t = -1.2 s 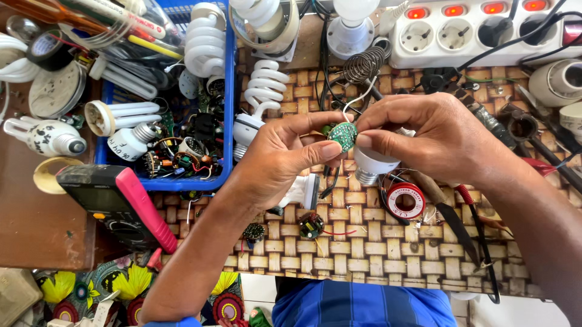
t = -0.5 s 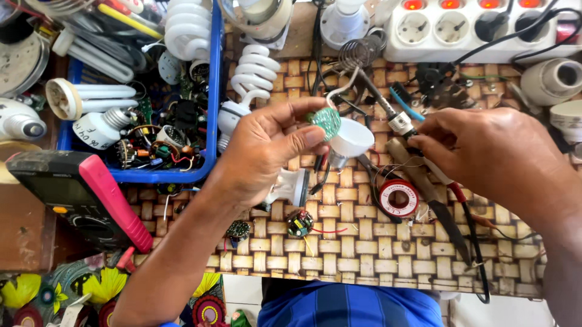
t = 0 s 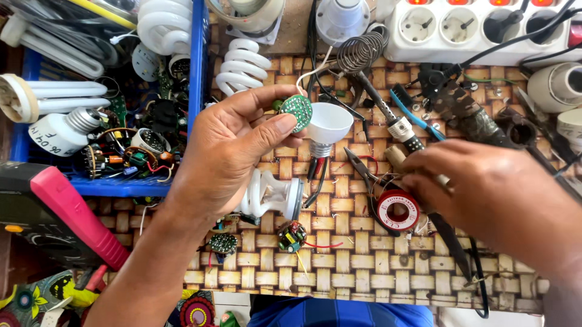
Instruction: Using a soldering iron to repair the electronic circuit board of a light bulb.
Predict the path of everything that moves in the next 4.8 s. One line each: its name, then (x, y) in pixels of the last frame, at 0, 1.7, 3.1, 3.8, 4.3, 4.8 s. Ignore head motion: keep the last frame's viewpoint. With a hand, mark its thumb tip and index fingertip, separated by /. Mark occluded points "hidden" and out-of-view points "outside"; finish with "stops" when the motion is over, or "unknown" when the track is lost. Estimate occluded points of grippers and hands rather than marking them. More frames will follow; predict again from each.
round green circuit board with wired-on white bulb housing: (296, 113) (278, 95) (273, 94) stops
soldering iron with black handle and white collar: (403, 132) (450, 145) (405, 136) stops
left hand: (292, 123)/(298, 94) (283, 117)/(279, 72) (266, 103)/(264, 77) (268, 109)/(266, 77) stops
right hand: (408, 178)/(397, 169) (462, 163)/(457, 145) (412, 160)/(433, 132) (416, 163)/(439, 134) stops

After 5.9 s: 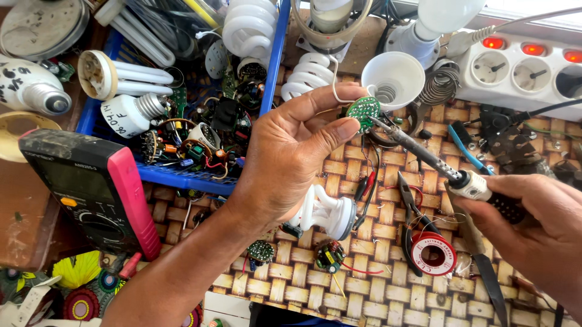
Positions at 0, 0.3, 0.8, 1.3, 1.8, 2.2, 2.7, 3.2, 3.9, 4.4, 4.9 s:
left hand: (358, 127)/(358, 94) (357, 126)/(358, 91) (359, 128)/(358, 92) (359, 132)/(358, 96) (359, 134)/(360, 100) (361, 136)/(357, 99) (359, 134)/(355, 97) (360, 135)/(359, 99) (368, 137)/(367, 103) stops
right hand: (460, 206)/(481, 186) (460, 208)/(475, 184) (458, 212)/(476, 190) (456, 211)/(479, 191) (454, 213)/(477, 190) (455, 203)/(483, 184) (455, 202)/(484, 181) (456, 203)/(468, 192) (457, 206)/(482, 183) (458, 206)/(485, 180) (459, 203)/(486, 185)

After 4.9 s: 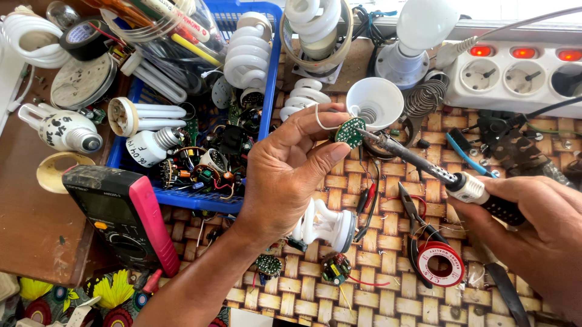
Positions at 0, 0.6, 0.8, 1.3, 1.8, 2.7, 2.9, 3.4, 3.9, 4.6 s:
left hand: (344, 152)/(342, 120) (343, 150)/(340, 120) (344, 150)/(342, 120) (342, 147)/(340, 117) (343, 147)/(341, 115) (332, 138)/(337, 111) (331, 139)/(337, 113) stops
right hand: (457, 207)/(483, 188) (460, 203)/(479, 181) (461, 204)/(479, 183) (457, 201)/(477, 183) (459, 205)/(481, 183) (454, 205)/(471, 190) (457, 205)/(486, 178) (458, 207)/(487, 176) (459, 207)/(490, 180) (459, 208)/(490, 187)

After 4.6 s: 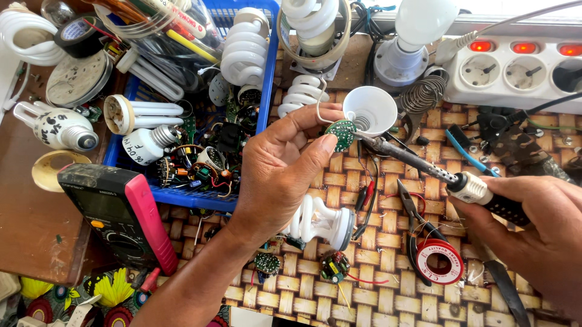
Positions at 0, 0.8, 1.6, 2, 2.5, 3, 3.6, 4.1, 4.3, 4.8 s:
soldering iron with black handle and white collar: (463, 185) (463, 185) (466, 186) (466, 186) (474, 187) (470, 190) stops
right hand: (459, 206)/(490, 184) (460, 205)/(483, 185) (462, 207)/(490, 186) (462, 207)/(490, 184) (460, 207)/(464, 185) (460, 212)/(456, 196) (461, 215)/(476, 184) (459, 219)/(466, 189) (462, 219)/(470, 185) (456, 218)/(463, 186)

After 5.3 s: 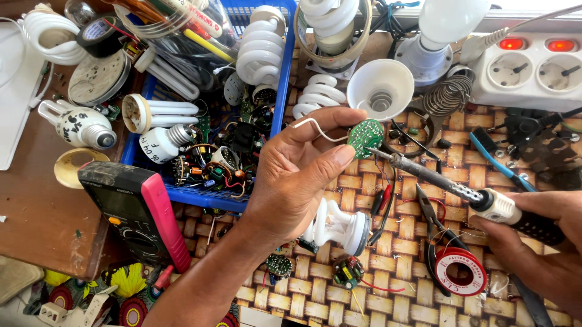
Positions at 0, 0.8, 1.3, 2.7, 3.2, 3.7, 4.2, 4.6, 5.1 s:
round green circuit board with wired-on white bulb housing: (366, 138) (367, 142) (367, 141) (368, 143) (370, 147) (370, 155) (369, 160) (370, 164) (368, 160)
left hand: (351, 152)/(361, 117) (349, 156)/(363, 119) (349, 154)/(359, 119) (349, 153)/(365, 119) (347, 150)/(367, 124) (350, 153)/(374, 134) (351, 151)/(377, 140) (353, 151)/(380, 146) (351, 153)/(376, 139)
right hand: (483, 230)/(495, 190) (481, 228)/(485, 197) (482, 227)/(487, 196) (483, 231)/(496, 193) (480, 229)/(486, 197) (489, 238)/(505, 195) (487, 236)/(493, 200) (486, 233)/(487, 206) (482, 230)/(484, 198)

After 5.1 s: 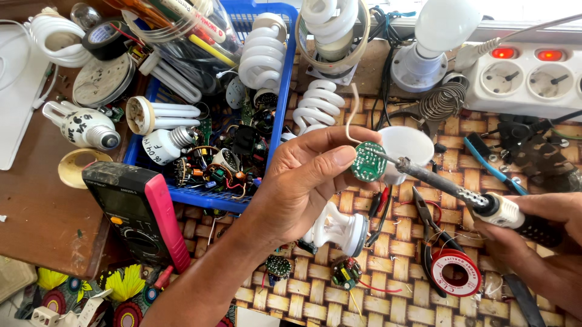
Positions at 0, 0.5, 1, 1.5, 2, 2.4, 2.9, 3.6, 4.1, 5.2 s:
round green circuit board with wired-on white bulb housing: (368, 161) (371, 156) (411, 191) (414, 205) (416, 210) (415, 212) (413, 211) (413, 212) (413, 212) (371, 151)
soldering iron with black handle and white collar: (493, 207) (500, 204) (481, 200) (482, 188) (486, 193) (479, 196) (483, 200) (470, 208) (467, 206) (508, 207)
left hand: (352, 153)/(375, 141) (353, 161)/(375, 128) (399, 213)/(399, 171) (412, 236)/(407, 193) (414, 239)/(406, 199) (421, 235)/(405, 216) (417, 233)/(399, 220) (416, 234)/(400, 217) (415, 232)/(403, 217) (366, 175)/(353, 141)
right hand: (478, 232)/(480, 201) (492, 235)/(505, 195) (443, 221)/(444, 205) (437, 218)/(435, 207) (438, 221)/(436, 212) (428, 227)/(431, 212) (440, 222)/(434, 208) (429, 226)/(429, 209) (437, 221)/(437, 220) (504, 238)/(501, 181)

